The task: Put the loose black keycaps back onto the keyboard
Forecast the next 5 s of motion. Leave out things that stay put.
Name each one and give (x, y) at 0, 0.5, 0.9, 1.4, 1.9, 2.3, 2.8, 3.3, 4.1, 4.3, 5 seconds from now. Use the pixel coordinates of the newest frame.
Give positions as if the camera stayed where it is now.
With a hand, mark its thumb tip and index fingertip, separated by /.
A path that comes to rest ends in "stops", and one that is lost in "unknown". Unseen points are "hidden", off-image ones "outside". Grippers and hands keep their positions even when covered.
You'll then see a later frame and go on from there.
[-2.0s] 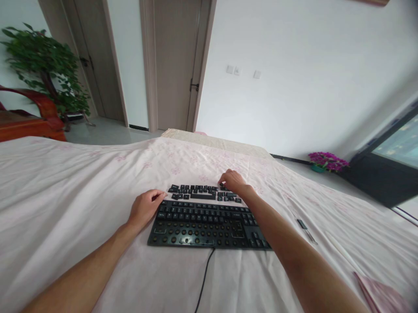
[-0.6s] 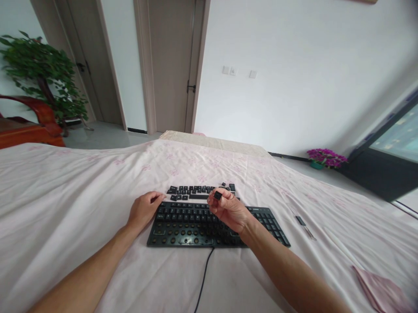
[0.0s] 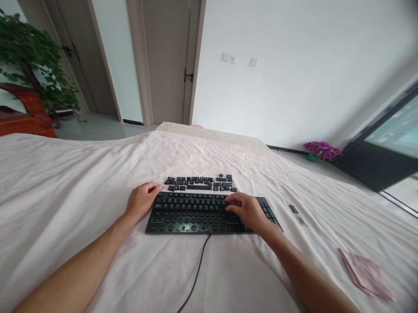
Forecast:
right hand: (228, 206)/(226, 202) (226, 209)/(222, 208) (224, 208)/(224, 212) (224, 209)/(221, 213) (224, 209)/(220, 213) (224, 210)/(219, 212) (226, 212)/(218, 213) (235, 213)/(218, 213) (225, 175)/(218, 176) (225, 176)/(219, 177) (223, 177)/(222, 173)

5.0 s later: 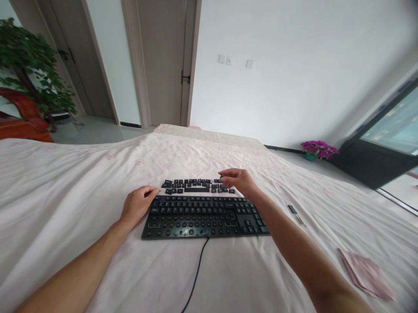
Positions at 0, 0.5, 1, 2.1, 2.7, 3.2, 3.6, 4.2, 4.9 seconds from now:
small black keycap: (221, 177) (220, 190) (226, 198) hidden hidden hidden hidden hidden hidden
right hand: (220, 179)/(219, 174) (221, 193)/(220, 186) (226, 200)/(221, 193) (227, 211)/(224, 212) stops

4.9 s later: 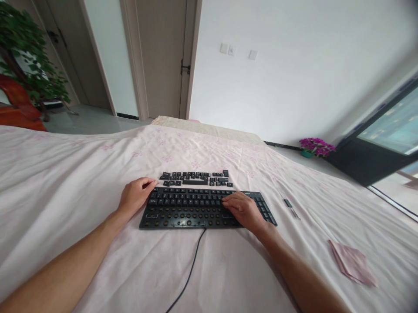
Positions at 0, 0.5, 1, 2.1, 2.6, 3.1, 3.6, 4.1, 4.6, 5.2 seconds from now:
wide black keycap: (225, 173) (225, 173) (225, 173) (226, 172) (227, 163) (233, 171) (234, 177) (243, 192) (225, 200) (203, 198)
right hand: (227, 204)/(223, 207) (233, 205)/(221, 206) (237, 206)/(222, 206) (230, 175)/(224, 172) (227, 167)/(223, 158) (239, 176)/(226, 166) (241, 182)/(226, 171) (246, 197)/(239, 187) (232, 205)/(220, 190) (210, 203)/(199, 191)

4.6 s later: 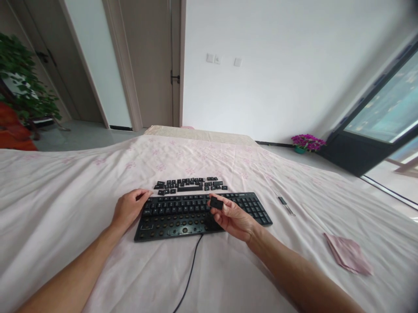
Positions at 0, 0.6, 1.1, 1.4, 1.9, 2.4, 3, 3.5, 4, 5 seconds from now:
wide black keycap: (216, 203) (195, 204) (191, 211) (204, 209) (232, 204) (227, 210) (226, 211) (225, 210) hidden hidden
right hand: (223, 208)/(212, 195) (201, 208)/(191, 197) (197, 216)/(187, 204) (207, 215)/(201, 203) (232, 210)/(228, 200) (228, 214)/(220, 205) (228, 213)/(218, 205) (229, 214)/(222, 213) (236, 218)/(223, 209) (228, 213)/(224, 214)

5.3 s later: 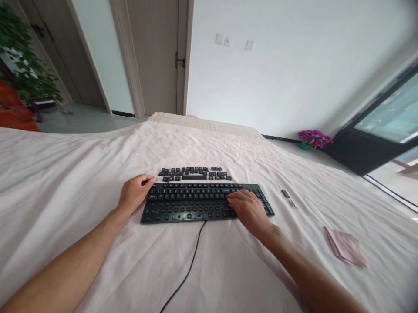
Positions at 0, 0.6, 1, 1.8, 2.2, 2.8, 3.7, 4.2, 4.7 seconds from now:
right hand: (232, 202)/(227, 204) (239, 204)/(228, 200) (232, 202)/(226, 200) (257, 190)/(254, 184) (230, 202)/(227, 194) (232, 204)/(227, 195) stops

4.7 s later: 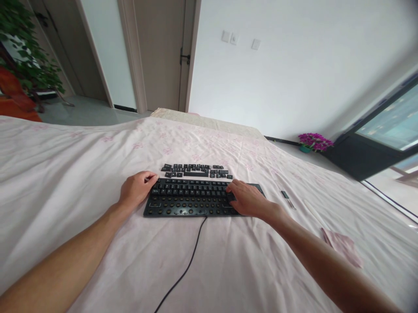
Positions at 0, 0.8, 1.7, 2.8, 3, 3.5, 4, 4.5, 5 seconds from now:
right hand: (235, 201)/(228, 193) (234, 200)/(228, 197) (236, 201)/(226, 193) (235, 201)/(228, 192) (235, 200)/(230, 192) (234, 200)/(228, 196) (234, 202)/(229, 204) (242, 196)/(235, 196) (253, 184)/(247, 182)

